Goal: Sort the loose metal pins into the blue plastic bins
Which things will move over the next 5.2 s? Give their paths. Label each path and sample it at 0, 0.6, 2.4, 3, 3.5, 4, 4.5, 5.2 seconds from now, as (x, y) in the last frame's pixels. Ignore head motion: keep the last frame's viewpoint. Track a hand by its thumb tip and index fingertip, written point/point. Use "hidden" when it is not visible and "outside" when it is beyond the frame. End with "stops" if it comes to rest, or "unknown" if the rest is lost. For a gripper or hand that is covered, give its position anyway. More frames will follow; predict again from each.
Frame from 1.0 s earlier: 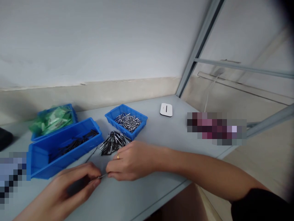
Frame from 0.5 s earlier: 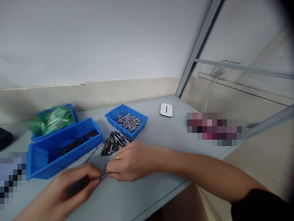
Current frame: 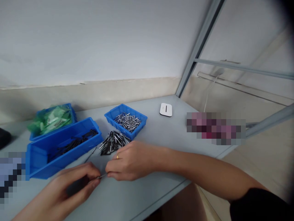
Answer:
silver metal pin: (102, 176) (102, 176) (94, 173) (120, 129) hidden hidden hidden hidden
silver metal pin: (92, 153) (92, 153) (92, 153) (92, 153) (94, 154) (95, 153) (95, 160) (98, 166)
left hand: (98, 178)/(98, 183) (98, 180)/(99, 183) (97, 173)/(98, 175) (90, 174)/(94, 171) (92, 172)/(97, 164) (89, 171)/(95, 162) (90, 171)/(94, 163) (92, 175)/(98, 169)
right hand: (105, 176)/(115, 171) (105, 176)/(115, 171) (101, 175)/(109, 168) (124, 130)/(127, 133) (117, 140)/(120, 141) (115, 148)/(120, 148) (115, 150)/(120, 150) (115, 152)/(120, 152)

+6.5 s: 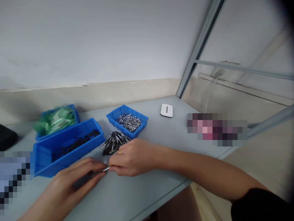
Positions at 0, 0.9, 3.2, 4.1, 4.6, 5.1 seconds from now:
silver metal pin: (103, 171) (102, 174) (104, 165) (103, 163) (126, 111) hidden
left hand: (102, 175)/(104, 171) (103, 176)/(101, 178) unknown
right hand: (106, 170)/(115, 166) (105, 174)/(103, 169) (108, 162)/(110, 159) (109, 174)/(113, 169) (127, 123)/(125, 120) (116, 146)/(117, 144)

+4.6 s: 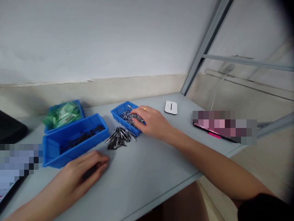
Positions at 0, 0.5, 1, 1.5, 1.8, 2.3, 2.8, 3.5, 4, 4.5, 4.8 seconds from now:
black metal pin: hidden hidden (112, 150) (111, 151) (109, 157) (109, 158) (112, 162) (106, 166) (107, 163) (110, 164) (110, 165)
left hand: (106, 167)/(110, 165) (105, 165)/(111, 155) (106, 163)/(109, 155) (106, 163)/(110, 153) (105, 162)/(108, 157) (105, 165)/(108, 162) (108, 169)/(110, 164) (107, 169)/(107, 168) (105, 168)/(106, 166) (107, 168)/(108, 167) (108, 167)/(109, 168)
right hand: (132, 119)/(130, 116) (121, 141)/(122, 140) (119, 158)/(123, 155) (119, 160)/(122, 157) (120, 160)/(121, 156) (117, 163)/(118, 157) (115, 163)/(119, 160) (116, 163)/(118, 160) (113, 162)/(115, 157) (112, 166)/(114, 160) (113, 166)/(113, 161)

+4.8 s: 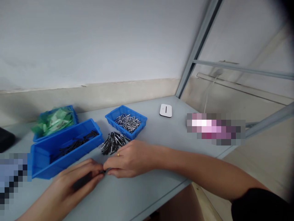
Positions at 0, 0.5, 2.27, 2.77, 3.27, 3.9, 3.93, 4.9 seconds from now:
black metal pin: (104, 172) (103, 175) (102, 181) (102, 172) (103, 169) (98, 171) (98, 171) (100, 176)
right hand: (106, 173)/(107, 168) (108, 170)/(103, 171) (102, 178)/(100, 172) (102, 171)/(111, 166) (102, 172)/(108, 166) (104, 174)/(100, 167) (104, 174)/(101, 167) (101, 179)/(103, 172)

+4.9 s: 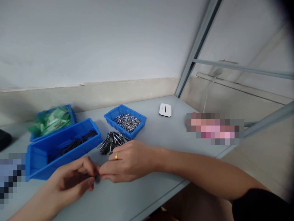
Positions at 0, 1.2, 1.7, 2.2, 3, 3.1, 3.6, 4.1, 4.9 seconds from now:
black metal pin: (98, 176) (100, 164) hidden hidden hidden hidden hidden hidden hidden
black metal pin: hidden hidden hidden hidden hidden hidden (112, 156) (114, 158) (104, 172)
right hand: (99, 179)/(102, 172) (105, 162)/(110, 159) (108, 160)/(110, 157) (114, 158)/(115, 157) (115, 158)/(115, 158) (116, 156)/(114, 157) (120, 152)/(116, 157) (119, 152)/(117, 156) (106, 167)/(107, 169)

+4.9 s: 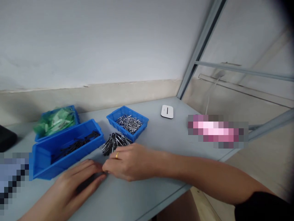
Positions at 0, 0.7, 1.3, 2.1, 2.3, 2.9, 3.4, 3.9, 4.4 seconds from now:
black metal pin: (106, 173) (103, 169) (103, 172) hidden hidden (100, 176) (104, 174) (100, 168) (101, 165)
left hand: (102, 178)/(105, 177) (100, 175)/(102, 174) (100, 176)/(103, 175) (101, 177)/(103, 180) (101, 177)/(101, 180) (99, 176)/(98, 180) (98, 180)/(98, 185) (99, 176)/(98, 172) (96, 179)/(94, 171)
right hand: (108, 168)/(109, 169) (112, 166)/(105, 168) (114, 163)/(106, 170) (99, 179)/(99, 175) (99, 178)/(102, 176) (103, 175)/(96, 172) (104, 170)/(107, 167) (106, 164)/(109, 163) (107, 162)/(110, 160)

